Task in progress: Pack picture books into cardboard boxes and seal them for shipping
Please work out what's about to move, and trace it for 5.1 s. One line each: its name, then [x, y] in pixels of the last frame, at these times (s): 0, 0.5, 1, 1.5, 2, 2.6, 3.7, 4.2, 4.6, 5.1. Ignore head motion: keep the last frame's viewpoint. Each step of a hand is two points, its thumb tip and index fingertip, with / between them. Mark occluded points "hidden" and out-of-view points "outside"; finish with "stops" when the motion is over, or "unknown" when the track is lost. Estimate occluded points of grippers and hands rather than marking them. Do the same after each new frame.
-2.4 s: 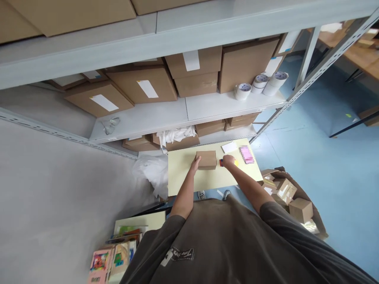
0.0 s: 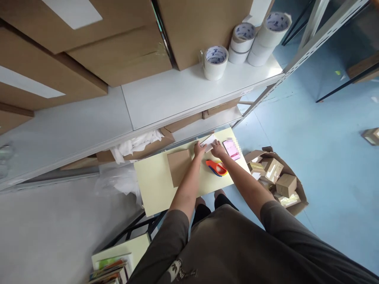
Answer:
white shipping label: [208, 143] [206, 143] [215, 145] [213, 145] [217, 145] [205, 156] [158, 173] [159, 174] [160, 175] [162, 177]
left hand: [206, 145]/[200, 141] [202, 145]/[201, 142] [207, 147]/[205, 145] [214, 146]/[211, 144] [211, 145]/[207, 145] [199, 157]/[199, 153] [169, 177]/[166, 175] [171, 178]/[168, 176] [172, 177]/[169, 177] [174, 179]/[171, 177]
right hand: [211, 151]/[211, 144] [212, 148]/[212, 140] [221, 137]/[223, 138] [217, 144]/[212, 138] [222, 142]/[225, 141] [205, 152]/[201, 151] [173, 185]/[175, 184] [175, 188]/[178, 185] [175, 190]/[179, 186] [177, 190]/[181, 186]

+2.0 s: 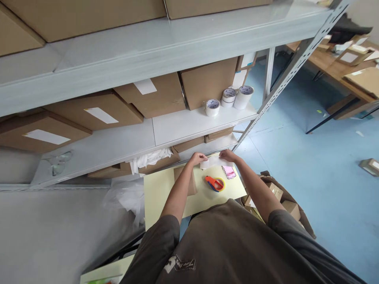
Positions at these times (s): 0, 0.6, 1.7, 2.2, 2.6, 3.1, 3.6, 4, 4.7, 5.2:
white shipping label: [214, 161] [204, 167] [168, 177] [169, 178] [169, 179] [171, 180] [178, 190] [185, 196] [198, 186] [141, 188]
label backing paper: hidden hidden hidden hidden hidden hidden hidden hidden [202, 180] [189, 183]
left hand: [209, 161]/[206, 161] [199, 168]/[200, 165] [175, 183]/[173, 182] [177, 184]/[174, 183] [178, 183]/[175, 183] [179, 184]/[176, 183] [176, 187]/[170, 185] [187, 190]/[185, 189] [201, 189]/[199, 188] [140, 189]/[144, 191]
right hand: [218, 158]/[220, 158] [204, 164]/[201, 163] [178, 188]/[179, 189] [179, 190]/[182, 189] [179, 191]/[182, 190] [181, 191]/[184, 190] [184, 191]/[186, 190] [187, 193]/[188, 191] [199, 189]/[202, 189] [189, 184]/[194, 180]

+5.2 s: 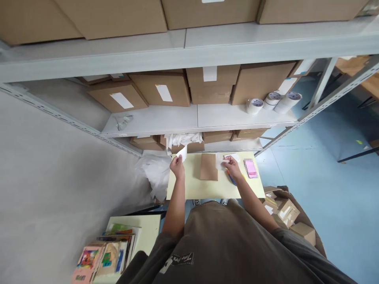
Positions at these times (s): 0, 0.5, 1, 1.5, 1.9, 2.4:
white shipping label: [182, 154] [172, 159] [169, 158] [204, 162] [206, 164] [209, 164]
left hand: [181, 154]/[182, 158] [170, 163]/[172, 163] [168, 164]/[170, 164] [204, 175]/[204, 169] [205, 167]/[204, 170] [205, 169]/[202, 164]

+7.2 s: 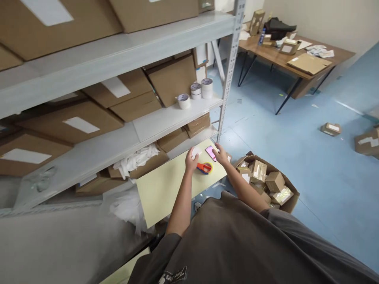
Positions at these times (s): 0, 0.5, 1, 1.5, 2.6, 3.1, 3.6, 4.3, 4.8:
orange and blue tape dispenser: [204, 167] [204, 167] [203, 168] [203, 166] [169, 166] [171, 134] [167, 118] [170, 121] [170, 121]
left hand: [198, 153]/[194, 145] [176, 165]/[171, 158] [187, 181]/[183, 175] [193, 185]/[189, 179] [145, 168]/[150, 166] [141, 159]/[114, 158] [144, 167]/[129, 164] [158, 181]/[151, 177] [153, 223]/[144, 219]
right hand: [212, 149]/[214, 142] [193, 158]/[193, 151] [203, 171]/[202, 167] [203, 171]/[203, 168] [171, 171]/[170, 161] [171, 141]/[172, 136] [169, 123]/[167, 118] [168, 153]/[161, 146] [170, 189]/[165, 184]

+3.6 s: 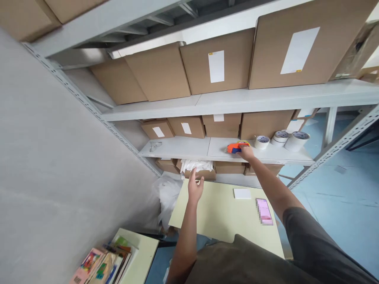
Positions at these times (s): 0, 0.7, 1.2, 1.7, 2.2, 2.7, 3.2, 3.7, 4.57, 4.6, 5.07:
small pink picture book: [88, 266] [88, 266] [88, 266] [88, 266] [89, 276] outside [109, 253] [170, 207] [210, 183] [209, 183] [203, 183]
left hand: [202, 176]/[195, 167] [203, 194]/[200, 186] [180, 224]/[176, 214] [115, 275]/[110, 267] outside outside [91, 270]/[102, 260] [168, 215]/[171, 207] [210, 193]/[211, 182] [209, 191]/[210, 181] [197, 186]/[199, 178]
right hand: [237, 152]/[237, 147] [223, 177]/[221, 167] [205, 208]/[204, 199] [140, 248]/[137, 237] [112, 266]/[105, 258] outside [116, 243]/[120, 236] [177, 212]/[181, 207] [211, 189]/[209, 185] [211, 188]/[208, 184] [206, 189]/[209, 182]

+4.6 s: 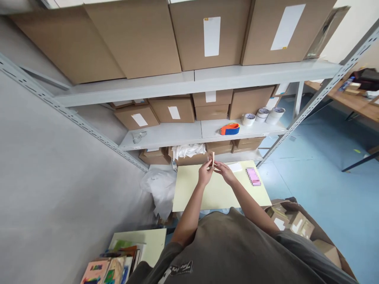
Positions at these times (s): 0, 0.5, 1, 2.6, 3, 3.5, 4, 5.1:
orange and blue tape dispenser: [230, 129] [230, 129] [230, 129] [230, 129] [230, 129] [230, 129] [229, 130] [241, 184]
small pink picture book: [213, 161] [207, 163] [210, 161] [186, 175] stops
left hand: [215, 168]/[213, 159] [202, 166]/[200, 159] [207, 165]/[206, 158] [185, 176]/[184, 173] [185, 170]/[184, 167] [217, 152]/[215, 147] [211, 158]/[209, 154] [203, 182]/[203, 177]
right hand: [218, 164]/[213, 162] [213, 166]/[213, 160] [213, 164]/[214, 158] [186, 176]/[187, 176] [201, 168]/[201, 165] [235, 143]/[233, 136] [230, 133]/[227, 128] [243, 188]/[243, 183]

